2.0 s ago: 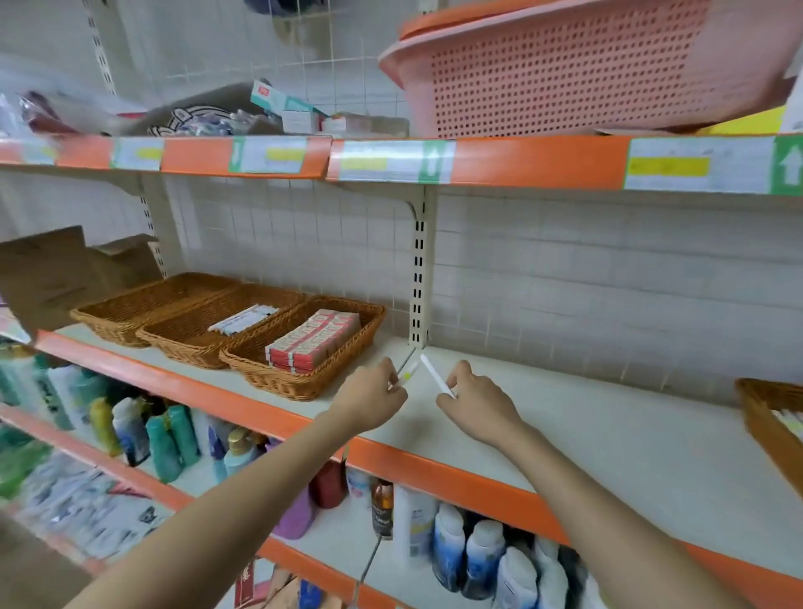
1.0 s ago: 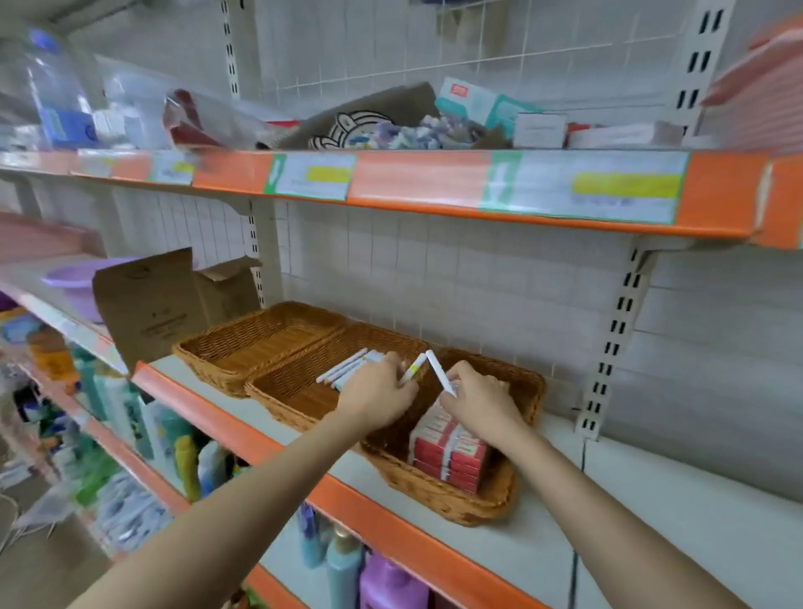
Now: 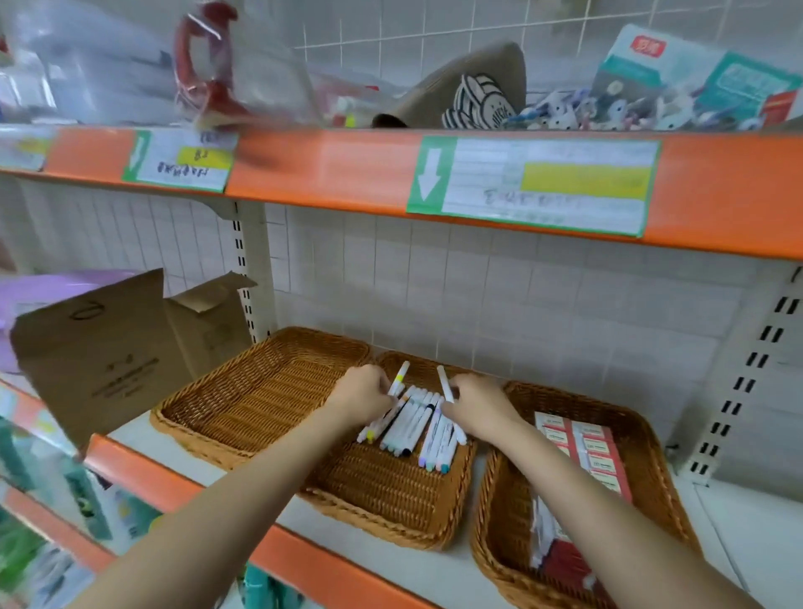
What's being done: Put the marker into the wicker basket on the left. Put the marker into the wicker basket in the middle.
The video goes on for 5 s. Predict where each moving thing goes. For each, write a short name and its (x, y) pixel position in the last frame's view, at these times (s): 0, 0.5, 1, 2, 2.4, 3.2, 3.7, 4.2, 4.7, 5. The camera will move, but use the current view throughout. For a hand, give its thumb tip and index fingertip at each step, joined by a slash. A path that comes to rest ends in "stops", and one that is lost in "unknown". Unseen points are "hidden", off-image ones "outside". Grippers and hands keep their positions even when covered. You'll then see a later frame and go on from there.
white marker with yellow band: (391, 393) (389, 426) hidden hidden hidden hidden hidden hidden hidden hidden
white marker: (449, 399) (431, 427) hidden hidden hidden hidden hidden hidden hidden hidden
left hand: (393, 394)/(387, 389) (404, 407)/(402, 393) (421, 420)/(418, 404) outside outside unknown
right hand: (443, 400)/(449, 402) (431, 419)/(435, 413) (416, 445)/(443, 414) outside outside unknown

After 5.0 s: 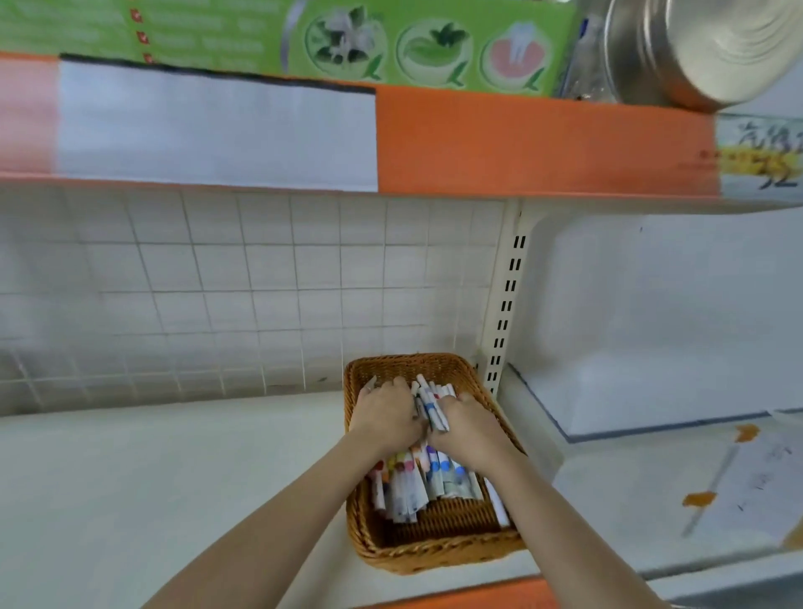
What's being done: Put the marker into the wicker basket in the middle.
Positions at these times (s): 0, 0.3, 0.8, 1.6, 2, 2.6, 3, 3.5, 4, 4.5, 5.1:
white marker with teal band: hidden hidden (405, 383) (43, 486) outside outside outside outside outside outside hidden
white marker with lilac band: (433, 406) (435, 409) (434, 395) (79, 481) outside outside outside outside outside outside hidden
left hand: (418, 412)/(400, 389) (413, 402)/(403, 390) (408, 394)/(398, 380) (41, 501)/(49, 463) outside outside outside outside outside outside outside
right hand: (428, 433)/(437, 411) (433, 433)/(453, 436) (423, 413)/(428, 400) (73, 503)/(92, 457) outside outside outside outside outside outside outside

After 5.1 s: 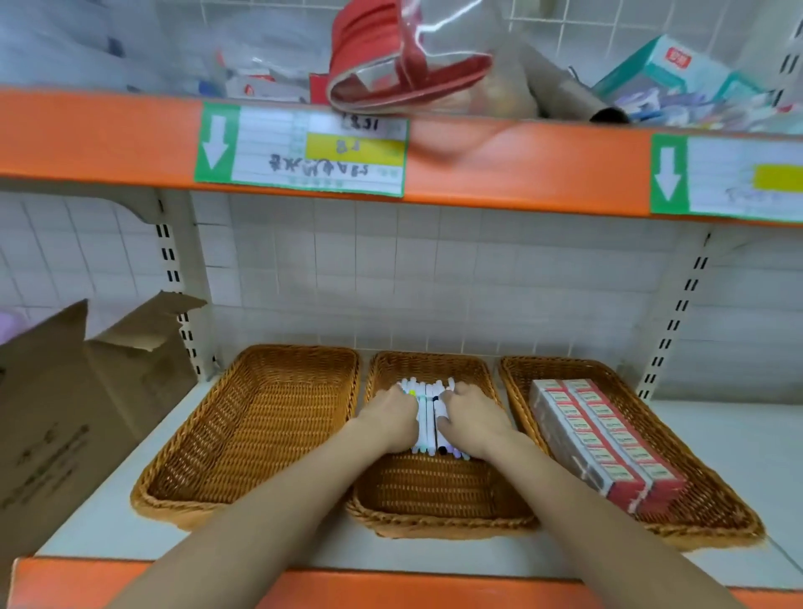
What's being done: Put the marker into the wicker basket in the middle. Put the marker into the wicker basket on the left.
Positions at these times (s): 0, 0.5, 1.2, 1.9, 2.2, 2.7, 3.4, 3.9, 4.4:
left hand: (410, 413)/(400, 411) (512, 441)/(488, 394) outside/(751, 441) outside outside outside outside outside outside
right hand: (442, 412)/(446, 395) (511, 460)/(506, 408) (802, 533)/(791, 467) outside outside outside outside outside outside

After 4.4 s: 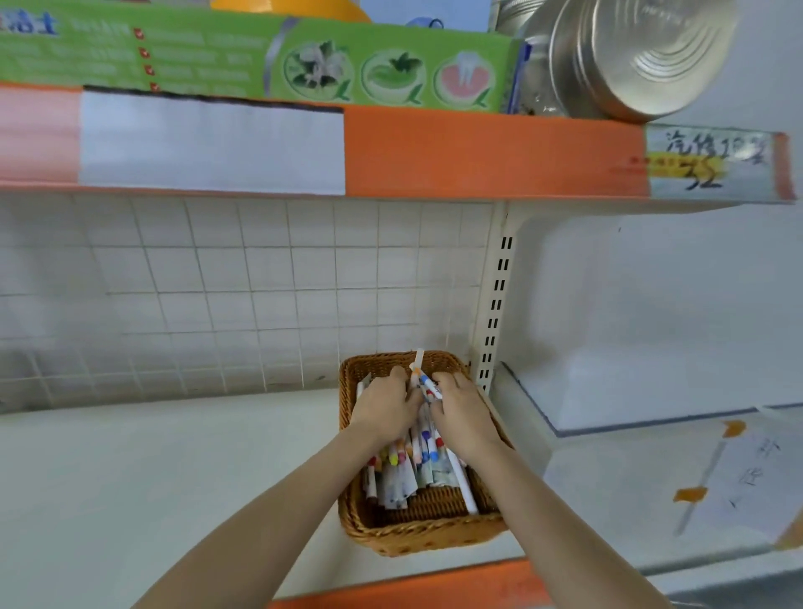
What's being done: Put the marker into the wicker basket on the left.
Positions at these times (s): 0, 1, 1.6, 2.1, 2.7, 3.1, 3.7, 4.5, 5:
white marker with orange band: (415, 372) (19, 461) outside outside outside outside hidden hidden hidden
white marker with blue band: (432, 388) (87, 480) outside outside outside outside hidden hidden hidden
left hand: (417, 381)/(405, 389) (11, 482)/outside outside outside outside outside outside outside outside
right hand: (434, 394)/(431, 374) (76, 489)/(102, 476) outside outside outside outside outside outside outside

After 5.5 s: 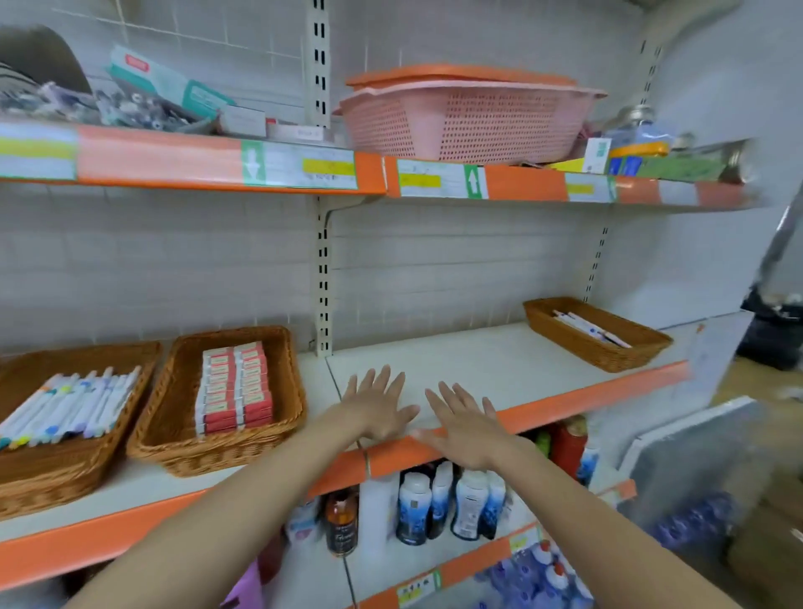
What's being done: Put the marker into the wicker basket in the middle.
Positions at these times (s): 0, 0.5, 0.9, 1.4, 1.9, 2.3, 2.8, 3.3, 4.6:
white marker with purple band: hidden hidden hidden hidden hidden hidden hidden (590, 313) (424, 367)
left hand: (416, 404)/(401, 368) (521, 389)/(504, 359) (594, 370)/(568, 343) (616, 337)/(591, 324) (590, 320)/(566, 318) (582, 322)/(560, 314) (588, 323)/(567, 323) (584, 316)/(571, 306) (400, 391)/(381, 396)
right hand: (414, 428)/(429, 384) (527, 403)/(538, 372) (603, 380)/(603, 353) (620, 344)/(617, 325) (597, 321)/(592, 307) (590, 324)/(583, 319) (592, 324)/(582, 313) (594, 320)/(586, 312) (430, 379)/(449, 380)

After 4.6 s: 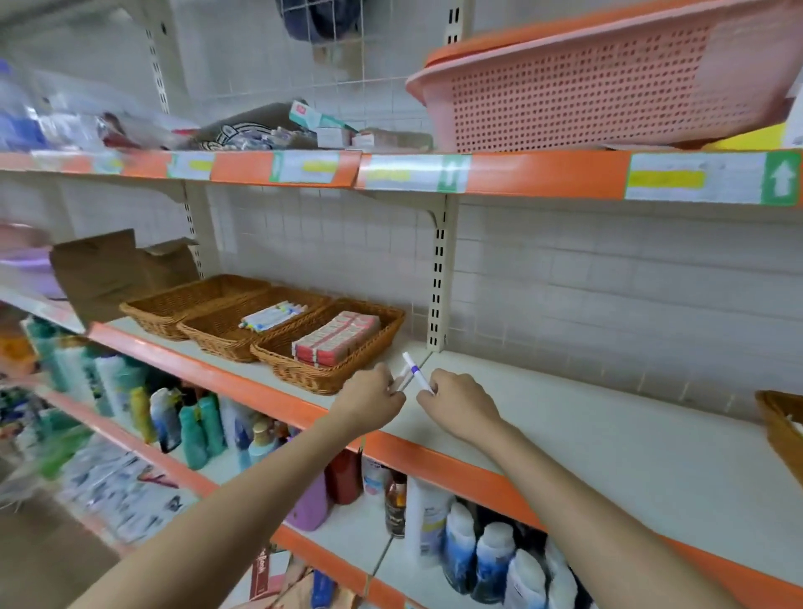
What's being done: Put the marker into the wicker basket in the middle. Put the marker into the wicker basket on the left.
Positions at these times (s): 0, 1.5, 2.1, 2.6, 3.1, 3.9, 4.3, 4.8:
white marker with green band: (400, 382) (248, 305) (271, 306) hidden hidden hidden hidden hidden
white marker with purple band: (418, 374) (277, 302) (288, 304) hidden hidden hidden hidden hidden
left hand: (398, 389)/(387, 386) (247, 306)/(248, 301) (268, 310)/(272, 307) (278, 311)/(281, 311) (277, 319)/(282, 317) (311, 399)/(337, 363) (413, 441)/(440, 402) (581, 479)/(601, 437)
right hand: (424, 390)/(439, 401) (273, 307)/(278, 307) (292, 308)/(291, 306) (286, 311)/(297, 313) (263, 321)/(285, 315) (282, 415)/(334, 385) (380, 456)/(439, 428) (539, 485)/(607, 461)

